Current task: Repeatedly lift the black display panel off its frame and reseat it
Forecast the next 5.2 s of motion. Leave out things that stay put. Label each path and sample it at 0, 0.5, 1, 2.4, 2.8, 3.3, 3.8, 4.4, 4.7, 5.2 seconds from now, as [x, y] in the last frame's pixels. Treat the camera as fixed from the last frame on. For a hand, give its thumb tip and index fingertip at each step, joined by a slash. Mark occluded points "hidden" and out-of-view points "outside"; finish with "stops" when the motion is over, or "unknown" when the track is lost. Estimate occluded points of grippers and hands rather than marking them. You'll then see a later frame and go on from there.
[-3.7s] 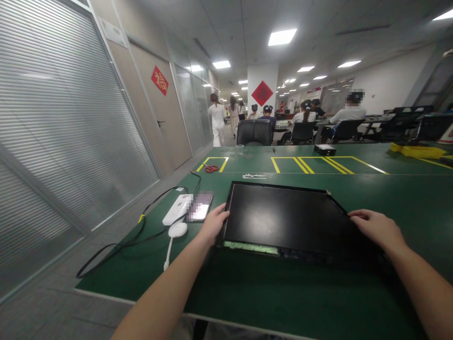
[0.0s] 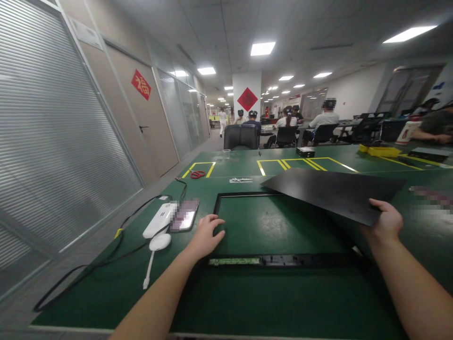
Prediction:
black display panel: hidden hidden [366, 195] [352, 192] [319, 192] [288, 208] [270, 214] [269, 217] [271, 218] [275, 220]
left hand: [222, 232]/[225, 224] [223, 233]/[225, 226] [223, 235]/[225, 227] [222, 232]/[225, 225] [216, 213]/[216, 209] [213, 211]/[218, 210] [210, 214]/[210, 207] [216, 216]/[214, 211] [221, 219]/[219, 216] [223, 222]/[221, 220]

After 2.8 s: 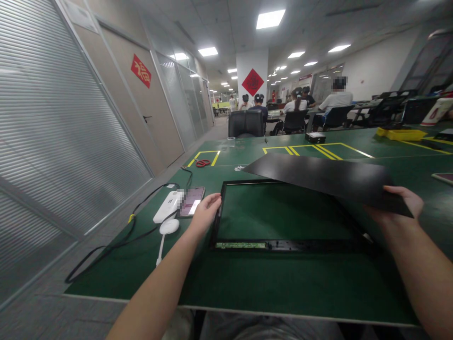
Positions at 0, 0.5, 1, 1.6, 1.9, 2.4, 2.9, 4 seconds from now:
black display panel: [329, 178] [295, 194] [276, 201] [275, 204] [277, 205] [281, 207] stops
left hand: [222, 199]/[221, 196] [218, 197]/[223, 197] [215, 200]/[216, 194] [222, 203]/[220, 198] [227, 206]/[225, 202] [228, 208]/[227, 207] [227, 209]/[227, 207] [226, 212]/[224, 207]

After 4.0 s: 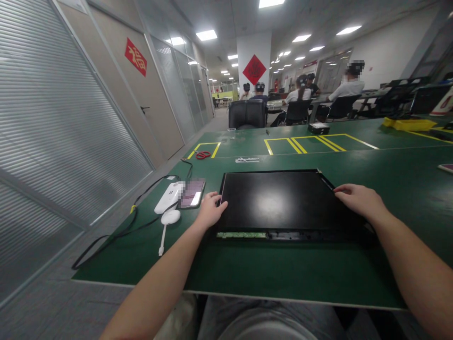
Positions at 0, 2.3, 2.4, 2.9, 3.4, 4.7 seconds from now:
left hand: [226, 203]/[225, 199] [223, 204]/[223, 196] [223, 205]/[223, 196] [224, 205]/[224, 196] [220, 204]/[219, 200] [222, 193]/[220, 187]

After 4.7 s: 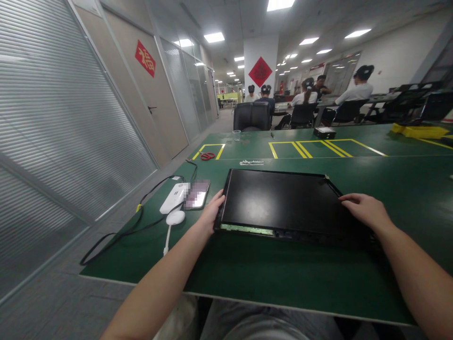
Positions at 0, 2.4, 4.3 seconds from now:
black display panel: [287, 201] [291, 190] [392, 184]
left hand: [227, 196]/[224, 190] [226, 195]/[226, 182] [234, 214]/[236, 206]
right hand: [343, 202]/[339, 202] [364, 188]/[351, 182] [402, 198]/[425, 198]

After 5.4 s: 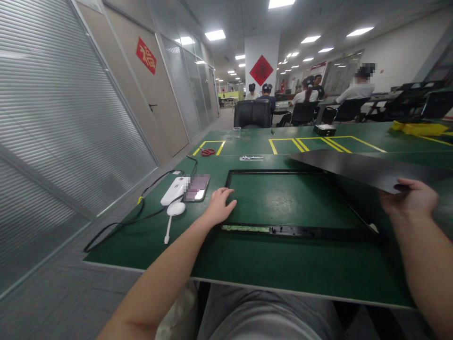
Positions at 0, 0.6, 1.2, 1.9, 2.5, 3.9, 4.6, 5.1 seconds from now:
black display panel: hidden [309, 178] [294, 184] [292, 184] [286, 187] [281, 191] stops
left hand: [234, 201]/[234, 192] [226, 184]/[228, 186] [231, 192]/[231, 187] [231, 193]/[231, 185] [231, 193]/[231, 185] [222, 191]/[220, 187] [226, 189]/[222, 187] [233, 190]/[225, 190]

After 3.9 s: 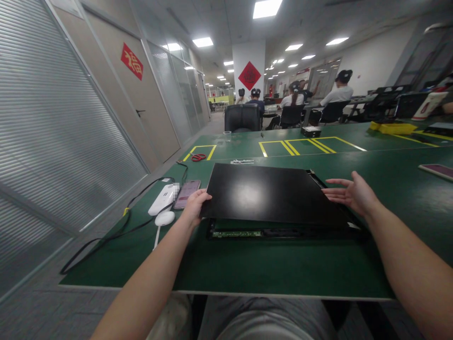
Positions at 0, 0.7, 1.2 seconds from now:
left hand: [211, 197]/[210, 193] [216, 195]/[211, 194] [222, 196]/[215, 196]

